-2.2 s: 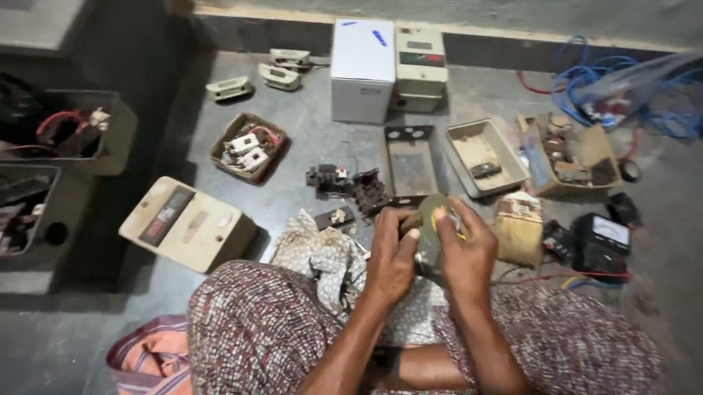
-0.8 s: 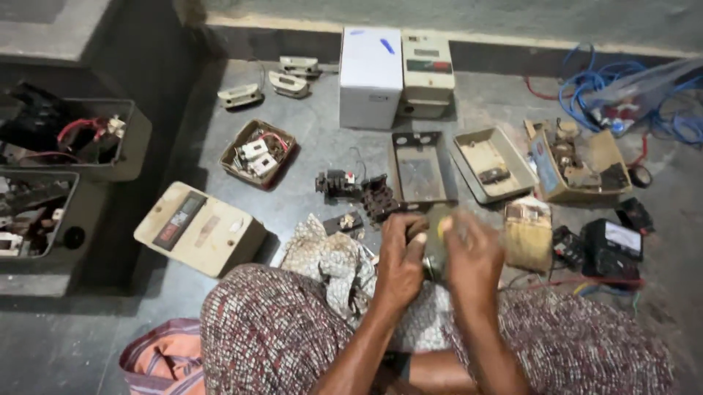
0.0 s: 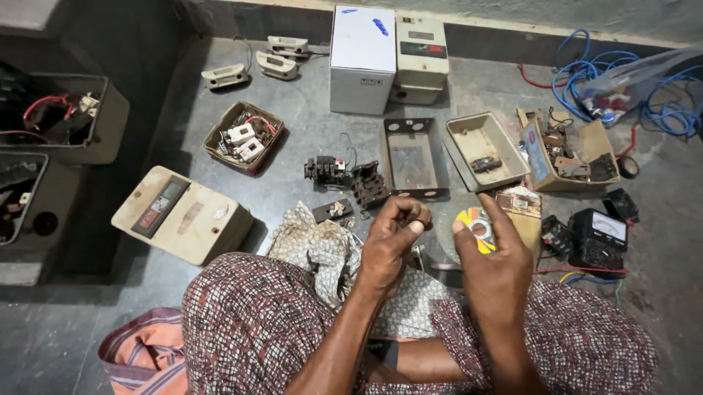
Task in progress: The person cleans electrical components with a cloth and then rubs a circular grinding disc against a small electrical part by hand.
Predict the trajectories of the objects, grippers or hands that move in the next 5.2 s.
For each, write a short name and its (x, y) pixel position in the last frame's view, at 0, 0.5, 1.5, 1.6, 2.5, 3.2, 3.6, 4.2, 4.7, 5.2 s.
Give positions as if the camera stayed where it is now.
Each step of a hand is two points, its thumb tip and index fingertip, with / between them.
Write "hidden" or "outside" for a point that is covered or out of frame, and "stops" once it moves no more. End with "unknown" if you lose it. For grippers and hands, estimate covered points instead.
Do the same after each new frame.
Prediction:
small brown electrical part: (415, 218) (415, 219) (416, 226) (416, 224) (428, 238) (437, 242) (445, 245) (431, 239) (436, 238) (441, 245)
left hand: (423, 227)/(419, 213) (423, 231)/(421, 212) (425, 236)/(426, 224) (425, 236)/(426, 228) (424, 236)/(434, 229) (441, 248)/(449, 234) (440, 243)/(449, 236) (430, 234)/(440, 228) (435, 236)/(445, 231) (440, 244)/(448, 241)
right hand: (457, 225)/(482, 195) (448, 229)/(475, 197) (452, 223)/(474, 195) (449, 219)/(473, 194) (468, 226)/(476, 189) (463, 223)/(472, 189) (465, 221)/(481, 189) (460, 216)/(472, 189) (460, 215)/(474, 191) (462, 211)/(480, 187)

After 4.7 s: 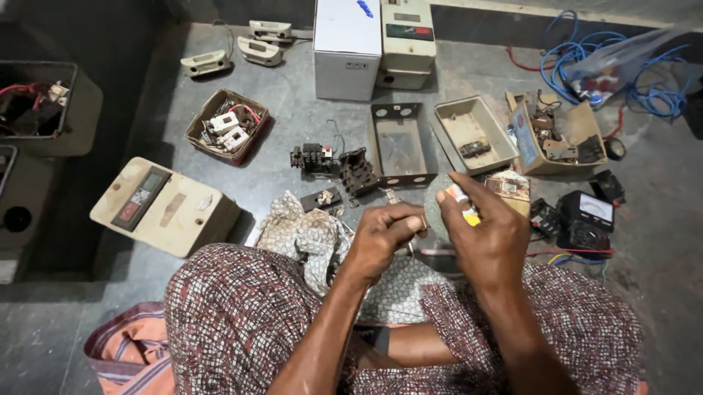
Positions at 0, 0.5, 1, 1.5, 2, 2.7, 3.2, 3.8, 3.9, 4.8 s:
grinding disc with yellow label: (456, 206) (460, 205) (455, 200) (451, 212) (449, 213) (447, 201) (491, 212) (457, 215) (451, 219) (453, 182)
small brown electrical part: (421, 224) (426, 231) (417, 222) (414, 217) (411, 219) (412, 226) (402, 203) (395, 211) (395, 212) (396, 220)
left hand: (419, 222)/(430, 217) (425, 230)/(433, 227) (419, 218)/(427, 214) (414, 215)/(421, 209) (411, 215)/(421, 210) (416, 222)/(423, 221) (394, 200)/(410, 196) (377, 194)/(408, 191) (378, 193)/(407, 192) (386, 196)/(410, 205)
right hand: (443, 199)/(457, 175) (445, 195)/(463, 170) (444, 193)/(456, 172) (439, 199)/(453, 176) (437, 197)/(452, 177) (438, 191)/(451, 171) (479, 201)/(493, 181) (453, 210)/(459, 208) (446, 210)/(455, 201) (441, 175)/(459, 148)

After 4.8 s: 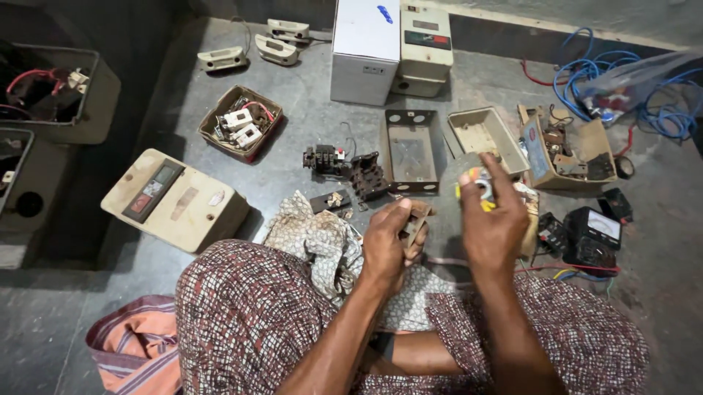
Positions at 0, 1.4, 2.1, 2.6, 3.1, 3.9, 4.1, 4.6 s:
grinding disc with yellow label: (475, 190) (459, 200) (456, 192) (456, 210) (454, 203) (457, 198) (455, 208) (476, 212)
small brown electrical part: (414, 225) (423, 224) (423, 220) (417, 219) (416, 219) (419, 225) (418, 223) (402, 217)
left hand: (405, 200)/(428, 210) (419, 205)/(433, 223) (421, 202)/(427, 226) (410, 201)/(430, 215) (411, 200)/(427, 215) (410, 206)/(425, 222) (410, 207)/(424, 222) (389, 196)/(411, 204)
right hand: (464, 183)/(482, 156) (446, 193)/(467, 166) (442, 188)/(464, 162) (446, 194)/(468, 168) (443, 194)/(464, 171) (446, 193)/(467, 174) (444, 203)/(465, 184) (470, 202)/(484, 186)

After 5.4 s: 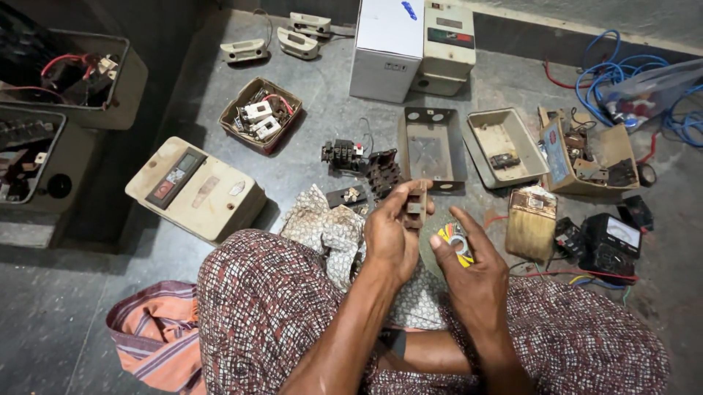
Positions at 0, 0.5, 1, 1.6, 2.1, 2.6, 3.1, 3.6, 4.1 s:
grinding disc with yellow label: (456, 244) (455, 190) (453, 190) (448, 207) (453, 200) (451, 203) (452, 197) stops
right hand: (435, 240)/(455, 208) (436, 186)/(462, 156) (434, 193)/(461, 163) (433, 194)/(462, 162) (437, 191)/(462, 158) (435, 199)/(459, 166) (434, 195)/(458, 163) (435, 198)/(460, 170) (438, 195)/(465, 172)

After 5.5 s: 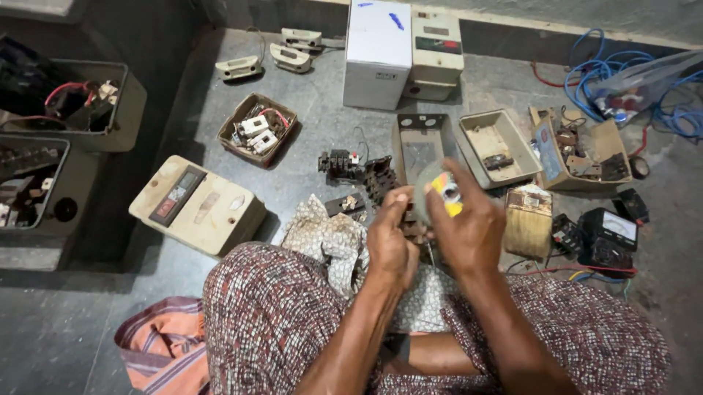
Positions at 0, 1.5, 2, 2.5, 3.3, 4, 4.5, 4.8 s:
grinding disc with yellow label: (445, 194) (444, 213) (438, 216) (438, 213) (429, 224) (473, 205) (473, 194) (471, 194)
small brown electrical part: (412, 218) (411, 217) (408, 215) (410, 213) (406, 212) (424, 223) (430, 231) (431, 229)
left hand: (398, 201)/(416, 192) (400, 198)/(415, 191) (396, 202)/(407, 190) (398, 204)/(408, 190) (399, 206)/(407, 190) (414, 198)/(439, 196) (426, 207)/(450, 207) (427, 207)/(445, 216)
right hand: (434, 194)/(453, 167) (430, 209)/(451, 186) (431, 210)/(446, 192) (434, 203)/(444, 190) (430, 211)/(438, 198) (459, 200)/(475, 171) (458, 192)/(474, 162) (459, 195)/(473, 164)

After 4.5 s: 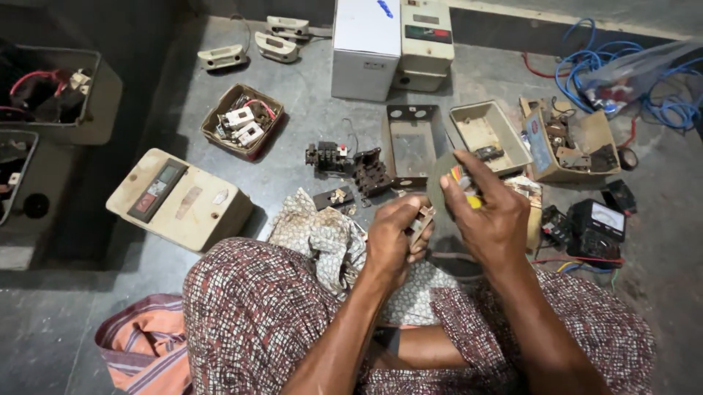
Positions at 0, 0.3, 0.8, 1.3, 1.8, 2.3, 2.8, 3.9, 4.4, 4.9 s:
grinding disc with yellow label: (461, 187) (460, 187) (472, 215) (445, 246) (442, 229) (440, 228) (446, 235) (438, 240) (430, 225) (442, 225)
small brown electrical part: (420, 225) (420, 223) (410, 215) (402, 209) (403, 210) (400, 212) (397, 208) (411, 222) (405, 218) (407, 218)
left hand: (415, 201)/(439, 201) (416, 201)/(435, 210) (398, 194)/(423, 191) (388, 189)/(406, 182) (387, 194)/(401, 188) (386, 198)/(398, 192) (379, 191)/(397, 184) (408, 198)/(425, 200) (382, 180)/(436, 201) (377, 182)/(420, 198)
right hand: (447, 185)/(462, 154) (448, 188)/(462, 157) (456, 210)/(474, 182) (431, 236)/(451, 211) (431, 226)/(449, 204) (434, 220)/(448, 202) (437, 230)/(452, 203) (429, 232)/(441, 204) (428, 226)/(437, 195) (435, 224)/(447, 197)

